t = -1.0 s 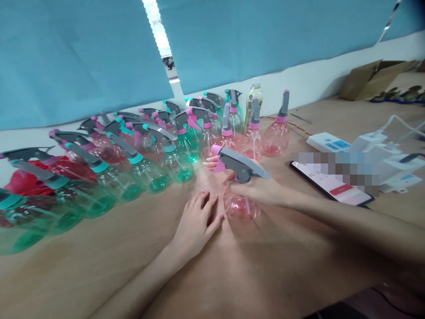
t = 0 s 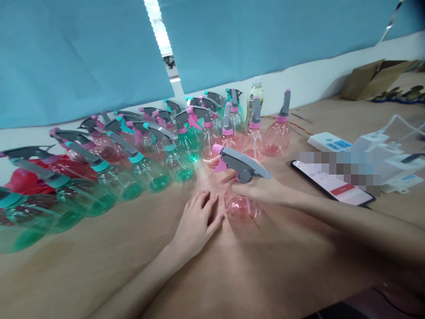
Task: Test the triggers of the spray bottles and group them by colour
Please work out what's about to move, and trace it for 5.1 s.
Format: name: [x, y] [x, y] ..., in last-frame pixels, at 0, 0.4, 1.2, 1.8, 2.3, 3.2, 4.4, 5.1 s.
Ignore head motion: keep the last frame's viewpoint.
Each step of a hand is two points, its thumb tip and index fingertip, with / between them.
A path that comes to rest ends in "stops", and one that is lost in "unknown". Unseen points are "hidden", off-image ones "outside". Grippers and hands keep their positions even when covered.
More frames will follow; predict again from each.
right hand: [233, 185]/[219, 175] [234, 185]/[217, 173] [234, 178]/[219, 165] [233, 178]/[215, 153] [233, 178]/[215, 149] [233, 178]/[214, 148] [234, 178]/[218, 167] [235, 179]/[216, 166]

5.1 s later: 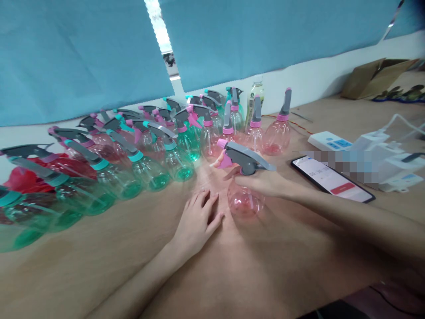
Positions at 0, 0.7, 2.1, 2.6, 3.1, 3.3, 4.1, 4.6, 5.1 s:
pink spray bottle with grey head: [246, 182] [244, 182] [245, 182] [245, 182] [245, 182] [245, 182] [245, 184] [242, 181] [219, 170]
right hand: [235, 178]/[216, 165] [233, 178]/[212, 148] [236, 178]/[216, 162] unknown

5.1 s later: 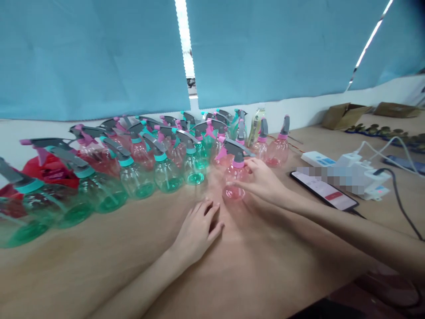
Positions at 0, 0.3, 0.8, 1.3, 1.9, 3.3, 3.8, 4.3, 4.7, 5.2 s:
pink spray bottle with grey head: [236, 172] [221, 163] [217, 158] [217, 154] stops
pink spray bottle with grey head: [241, 138] [241, 138] [241, 138] [241, 138] [240, 149] [286, 179] [268, 177] [267, 173] [267, 173] [263, 174]
left hand: [221, 222]/[221, 208] [219, 225]/[219, 210] [219, 226]/[219, 210] [219, 222]/[219, 208] [226, 211]/[230, 201] [268, 214]/[258, 187] [239, 217]/[237, 196] [236, 217]/[235, 198] stops
right hand: [231, 183]/[238, 169] [216, 168]/[224, 155] [213, 163]/[219, 149] [247, 165]/[245, 156] [232, 158]/[242, 146] [265, 179]/[253, 152] [255, 175]/[241, 163] [256, 172]/[262, 167] [255, 172]/[255, 168] [251, 174]/[247, 170]

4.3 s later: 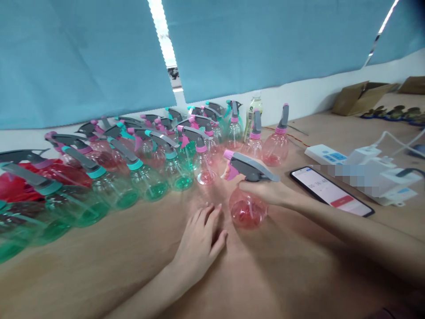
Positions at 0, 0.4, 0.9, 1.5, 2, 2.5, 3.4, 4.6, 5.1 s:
right hand: [241, 184]/[247, 178] [239, 183]/[239, 179] [236, 184]/[232, 180] [231, 182]/[232, 180] [233, 189]/[233, 186] [237, 186]/[223, 166] [234, 187]/[226, 170] [238, 185]/[241, 184] [237, 186]/[221, 173]

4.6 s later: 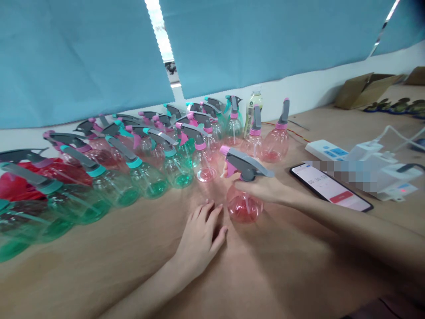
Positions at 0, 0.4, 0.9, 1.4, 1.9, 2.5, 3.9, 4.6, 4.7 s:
right hand: [236, 182]/[239, 181] [236, 184]/[220, 170] [237, 183]/[221, 172] [236, 184]/[225, 178] [236, 184]/[230, 178] [234, 183]/[231, 179] [238, 181]/[242, 179] [237, 183]/[223, 180] [236, 183]/[223, 180]

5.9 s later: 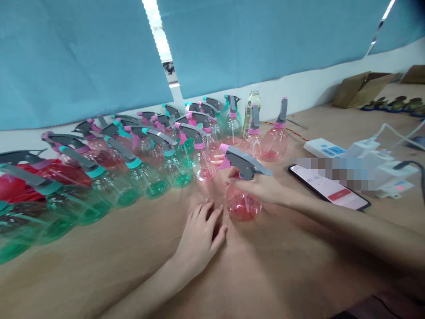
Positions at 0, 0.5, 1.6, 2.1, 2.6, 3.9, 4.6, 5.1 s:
right hand: [229, 180]/[232, 182] [230, 180]/[232, 181] [231, 180]/[232, 180] [228, 178]/[231, 174] [227, 178]/[241, 176] [231, 182]/[229, 180] [233, 185]/[223, 174] [226, 180]/[219, 164]

